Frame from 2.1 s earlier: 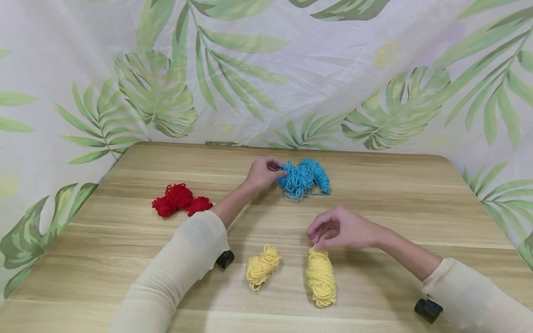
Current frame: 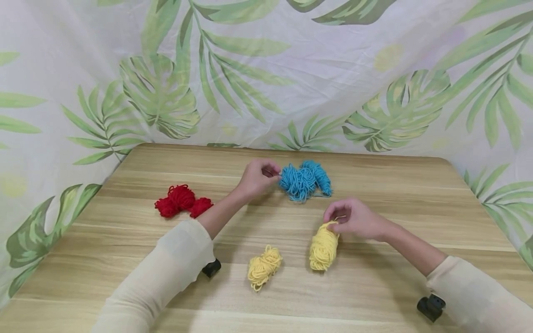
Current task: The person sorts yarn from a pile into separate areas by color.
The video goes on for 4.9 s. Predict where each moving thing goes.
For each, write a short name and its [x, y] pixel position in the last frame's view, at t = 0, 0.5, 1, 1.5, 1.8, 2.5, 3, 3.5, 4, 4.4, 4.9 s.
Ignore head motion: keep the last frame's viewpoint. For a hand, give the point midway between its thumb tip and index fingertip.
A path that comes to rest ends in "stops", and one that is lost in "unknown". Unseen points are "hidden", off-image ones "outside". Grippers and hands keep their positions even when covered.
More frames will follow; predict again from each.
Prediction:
larger yellow yarn skein: [323, 248] [326, 239] [332, 228] [342, 216] [350, 209] [367, 202] [379, 199] [391, 197] [398, 196] [403, 195] [403, 194]
left hand: [271, 175] [270, 180] [274, 193] [276, 199] [276, 203] [275, 212] [274, 223] [269, 240] [266, 250] stops
right hand: [317, 226] [321, 219] [330, 209] [343, 200] [352, 196] [370, 190] [382, 189] [393, 188] [401, 189] stops

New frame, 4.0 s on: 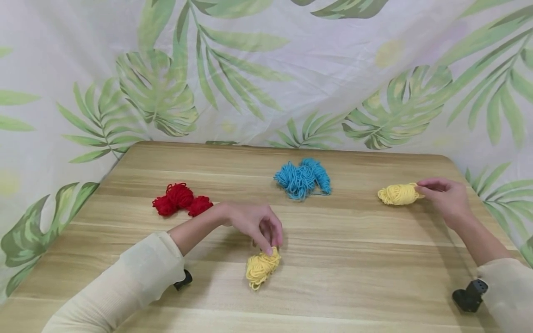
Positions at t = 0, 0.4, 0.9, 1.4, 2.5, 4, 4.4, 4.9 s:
smaller yellow yarn bundle: [262, 267] [262, 267] [264, 264] [264, 260] [277, 250] [309, 232] [316, 229] [327, 223]
left hand: [265, 249] [263, 252] [263, 248] [264, 246] [272, 232] [298, 215] [305, 212] [314, 206]

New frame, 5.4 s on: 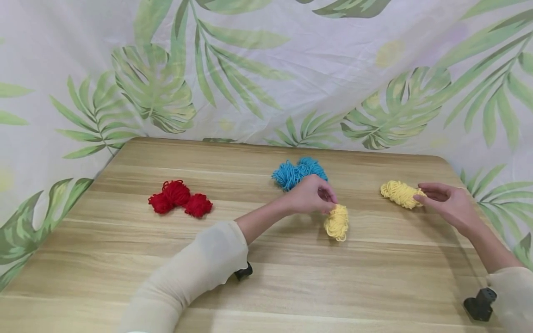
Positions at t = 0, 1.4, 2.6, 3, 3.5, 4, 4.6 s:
smaller yellow yarn bundle: [337, 223] [358, 211] [377, 209] [381, 207] [387, 206] [391, 207] [391, 206]
left hand: [324, 207] [341, 196] [358, 195] [360, 194] [364, 194] stops

